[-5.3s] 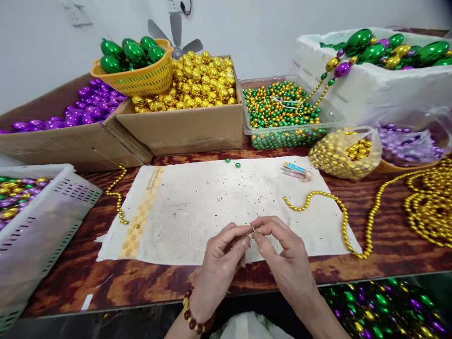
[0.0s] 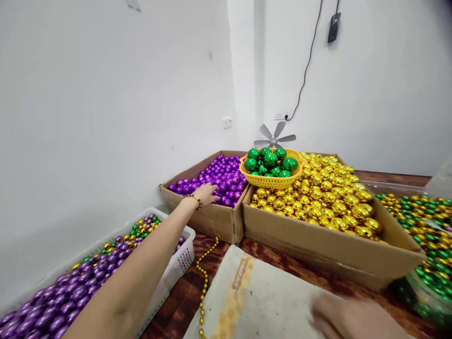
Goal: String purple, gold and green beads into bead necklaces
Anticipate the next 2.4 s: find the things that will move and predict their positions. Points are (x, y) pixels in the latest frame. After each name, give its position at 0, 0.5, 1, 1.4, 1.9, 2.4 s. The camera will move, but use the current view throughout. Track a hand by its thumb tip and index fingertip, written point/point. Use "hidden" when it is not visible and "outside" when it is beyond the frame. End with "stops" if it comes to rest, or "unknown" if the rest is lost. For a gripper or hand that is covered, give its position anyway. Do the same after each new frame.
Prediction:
shiny purple bead: hidden hidden hidden hidden (245, 247) (255, 246)
shiny purple bead: hidden hidden hidden hidden (258, 254) (266, 250)
left hand: (219, 198)/(219, 193) (223, 201)/(224, 199) (223, 204)/(225, 201) (223, 189)/(223, 189) (246, 250)/(244, 245) (248, 253)/(243, 242)
right hand: (293, 269)/(292, 272) (226, 202)/(227, 197) (227, 204)/(228, 202) (229, 199)/(227, 203) (260, 267)/(252, 266) (275, 275)/(264, 266)

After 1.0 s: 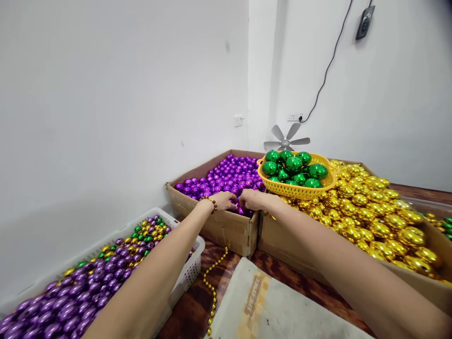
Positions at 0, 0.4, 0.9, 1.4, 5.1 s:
shiny purple bead: hidden hidden (251, 265) (255, 270) (255, 278)
shiny purple bead: hidden hidden (258, 262) (270, 259) (270, 259)
shiny purple bead: hidden hidden (272, 271) (283, 268) hidden
left hand: (236, 210)/(238, 206) (239, 193)/(237, 193) (262, 266)/(258, 259) (265, 271)/(258, 256) (293, 302)/(280, 284)
right hand: (241, 210)/(242, 207) (247, 207)/(244, 211) (279, 289)/(269, 286) (304, 306)/(288, 292) (333, 296)/(321, 286)

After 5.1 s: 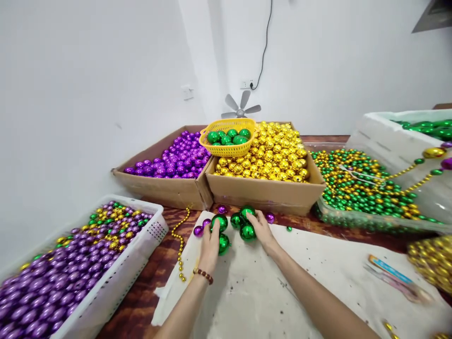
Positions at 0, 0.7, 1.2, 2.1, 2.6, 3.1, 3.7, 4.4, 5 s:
long threaded needle: hidden (312, 310) (303, 311) (317, 268) (315, 269) (312, 270) (310, 268) (319, 270) (314, 271)
small green bead: hidden (325, 323) (322, 329) (334, 297) (333, 300) (332, 302) (332, 297) (332, 289) (329, 291)
shiny purple bead: (270, 218) (270, 218) (270, 218) (270, 218) (271, 217) (274, 216) (295, 221) (321, 238) (312, 238)
large green bead: (219, 224) (220, 239) (224, 257) (226, 251) stops
large green bead: (222, 244) (245, 253) (242, 257) (243, 243) stops
large green bead: (248, 232) (244, 221) stops
large green bead: (248, 215) (235, 208) stops
left hand: (225, 223)/(222, 219) (228, 233)/(216, 223) (247, 261)/(246, 244) (274, 235)/(276, 227) (274, 218)/(269, 213) (278, 218)/(274, 210) (291, 219)/(292, 211) (322, 242)/(315, 225) (310, 238)/(309, 226)
right hand: (249, 213)/(247, 211) (316, 282)/(314, 287) (338, 332)/outside (347, 314)/(339, 317) unknown

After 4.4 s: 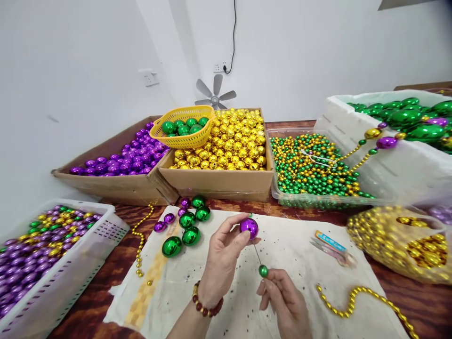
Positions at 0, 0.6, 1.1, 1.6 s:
long threaded needle: (258, 255) (252, 257) (242, 255) (245, 258)
small green bead: (263, 271) (260, 274) (252, 278) (251, 275)
shiny purple bead: (249, 228) (240, 229) (226, 226) (234, 231)
left hand: (247, 232)/(247, 216) (236, 229)/(239, 217) (224, 226)/(225, 212) (234, 232)/(234, 217)
right hand: (269, 280)/(264, 283) (267, 282)/(262, 289) (258, 286)/(253, 299) (256, 284)/(251, 293)

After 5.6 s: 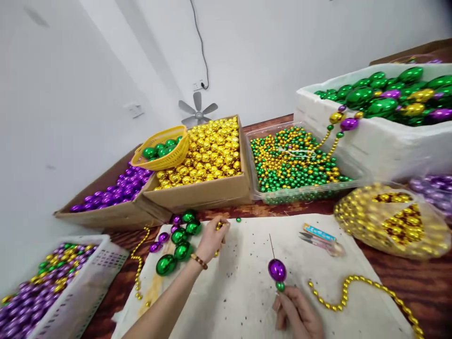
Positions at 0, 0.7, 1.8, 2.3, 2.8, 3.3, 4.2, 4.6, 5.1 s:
long threaded needle: (273, 250) (240, 259) (233, 254) (236, 253) (231, 258) (223, 263) (219, 271) (225, 266) (246, 257)
small green bead: (280, 286) (249, 287) (244, 281) (248, 282) (243, 287) (237, 293) stops
shiny purple bead: (277, 270) (249, 270) (244, 267) (248, 268) (243, 273) (238, 277) (233, 291) (235, 295) (237, 301)
small gold bead: (219, 225) (213, 241) (213, 241) (211, 239) (209, 236) (203, 245) (223, 284) (246, 302) (240, 319)
left hand: (231, 222)/(231, 226) (196, 253)/(200, 244) (208, 237)/(212, 234) (214, 239)/(218, 236) (210, 237)/(213, 235) (202, 243)/(208, 239) (214, 252)/(220, 253) (199, 255)/(208, 250) (180, 264)/(194, 248)
right hand: (280, 294)/(276, 305) (256, 294)/(257, 306) (252, 288)/(252, 297) (256, 290)/(255, 299) (251, 295)/(252, 305) (247, 305)/(246, 311) (255, 299)/(256, 306) (243, 291)/(240, 291) (246, 300)/(243, 305)

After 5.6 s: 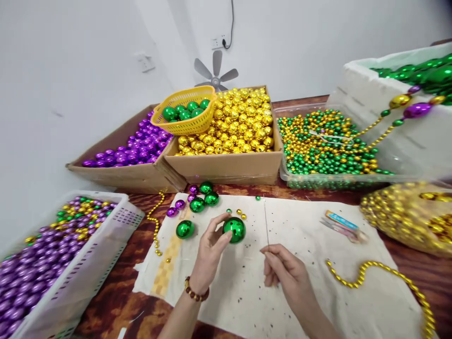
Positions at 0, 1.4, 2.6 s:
long threaded needle: (267, 224) (252, 252) hidden
large green bead: (234, 230) (233, 218) (248, 242)
left hand: (229, 231)/(228, 215) (226, 218)/(227, 203) (242, 249)/(235, 224)
right hand: (269, 253)/(262, 257) (266, 276)/(258, 276) (263, 271)/(252, 267)

